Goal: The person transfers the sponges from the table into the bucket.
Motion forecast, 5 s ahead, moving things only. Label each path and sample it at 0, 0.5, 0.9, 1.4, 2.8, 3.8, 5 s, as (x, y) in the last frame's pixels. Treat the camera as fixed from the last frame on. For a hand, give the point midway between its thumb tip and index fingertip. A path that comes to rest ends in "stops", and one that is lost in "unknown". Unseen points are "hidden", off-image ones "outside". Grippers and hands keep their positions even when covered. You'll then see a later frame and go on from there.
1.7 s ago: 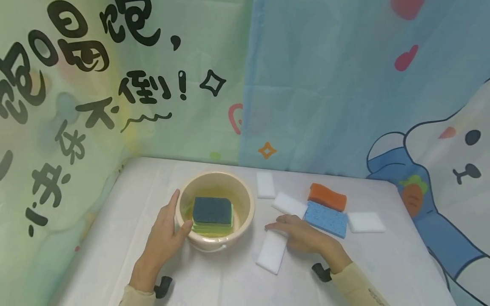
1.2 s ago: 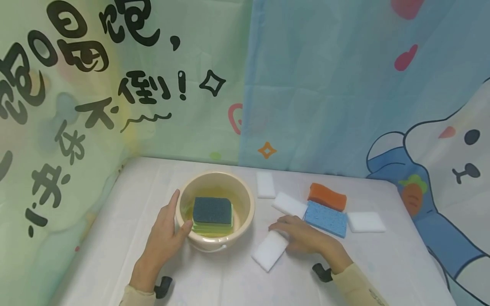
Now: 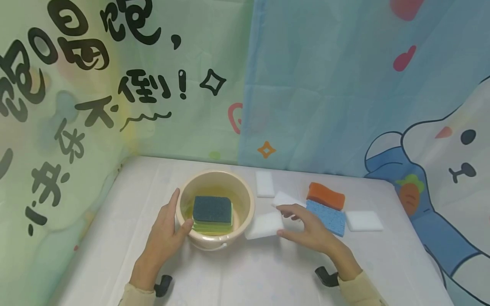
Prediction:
white sponge: (264, 225) (269, 216) (274, 208) (269, 203) (214, 219) (224, 232) (224, 232)
right hand: (291, 215) (296, 206) (302, 199) (296, 194) (230, 208) (237, 208) (305, 200)

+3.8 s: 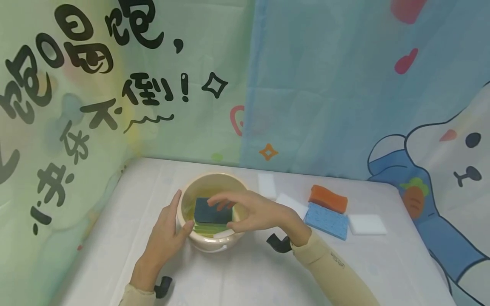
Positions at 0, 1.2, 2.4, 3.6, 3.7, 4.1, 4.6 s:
white sponge: (291, 204) (291, 204) (291, 207) (291, 205) (290, 203) (284, 193) (267, 189)
right hand: (237, 210) (307, 202) (316, 210) (313, 197) (313, 196) (311, 190) (298, 186)

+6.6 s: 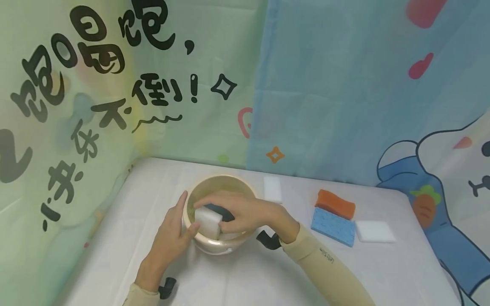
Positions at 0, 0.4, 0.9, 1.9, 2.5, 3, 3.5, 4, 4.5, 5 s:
white sponge: (207, 223) (207, 220) (207, 221) (208, 223) (205, 222) (208, 218) (226, 222) stops
right hand: (228, 211) (228, 208) (226, 209) (226, 213) (222, 213) (228, 208) (243, 201) (273, 198) (312, 200) (350, 210)

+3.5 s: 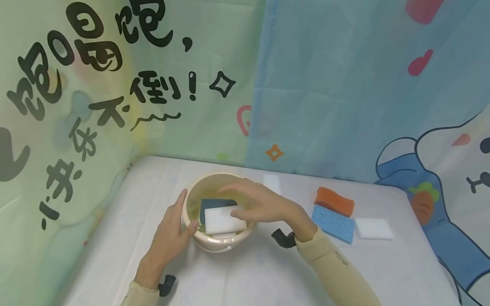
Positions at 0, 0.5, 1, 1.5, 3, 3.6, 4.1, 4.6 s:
white sponge: (374, 229) (374, 229) (374, 229) (374, 229) (377, 231) (375, 227) (375, 221) (370, 212)
right hand: (242, 199) (272, 196) (311, 198) (349, 207) (394, 220) (395, 224) (397, 216) (385, 201)

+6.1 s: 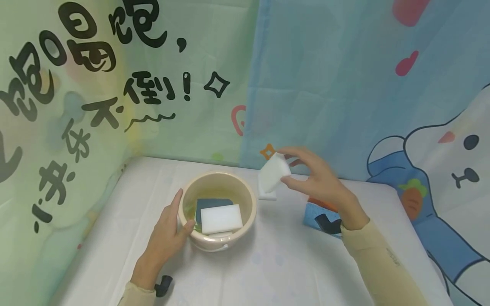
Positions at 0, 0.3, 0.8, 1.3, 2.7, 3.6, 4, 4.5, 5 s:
white sponge: (274, 173) (250, 171) (227, 177) (220, 195) stops
orange sponge: (322, 204) (322, 204) (322, 204) (322, 204) (322, 204) (322, 204) (328, 198) (327, 197) (325, 193)
right hand: (293, 165) (270, 162) (243, 166) (243, 171) (293, 177) (344, 204) (344, 198) (342, 197) (339, 193)

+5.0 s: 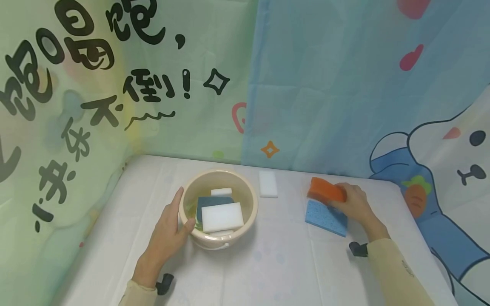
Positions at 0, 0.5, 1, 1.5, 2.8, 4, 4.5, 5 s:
orange sponge: (327, 191) (315, 183) (290, 176) (264, 174) (217, 191) stops
right hand: (341, 190) (330, 184) (308, 178) (283, 175) (238, 187) (262, 176) (274, 173) (280, 176)

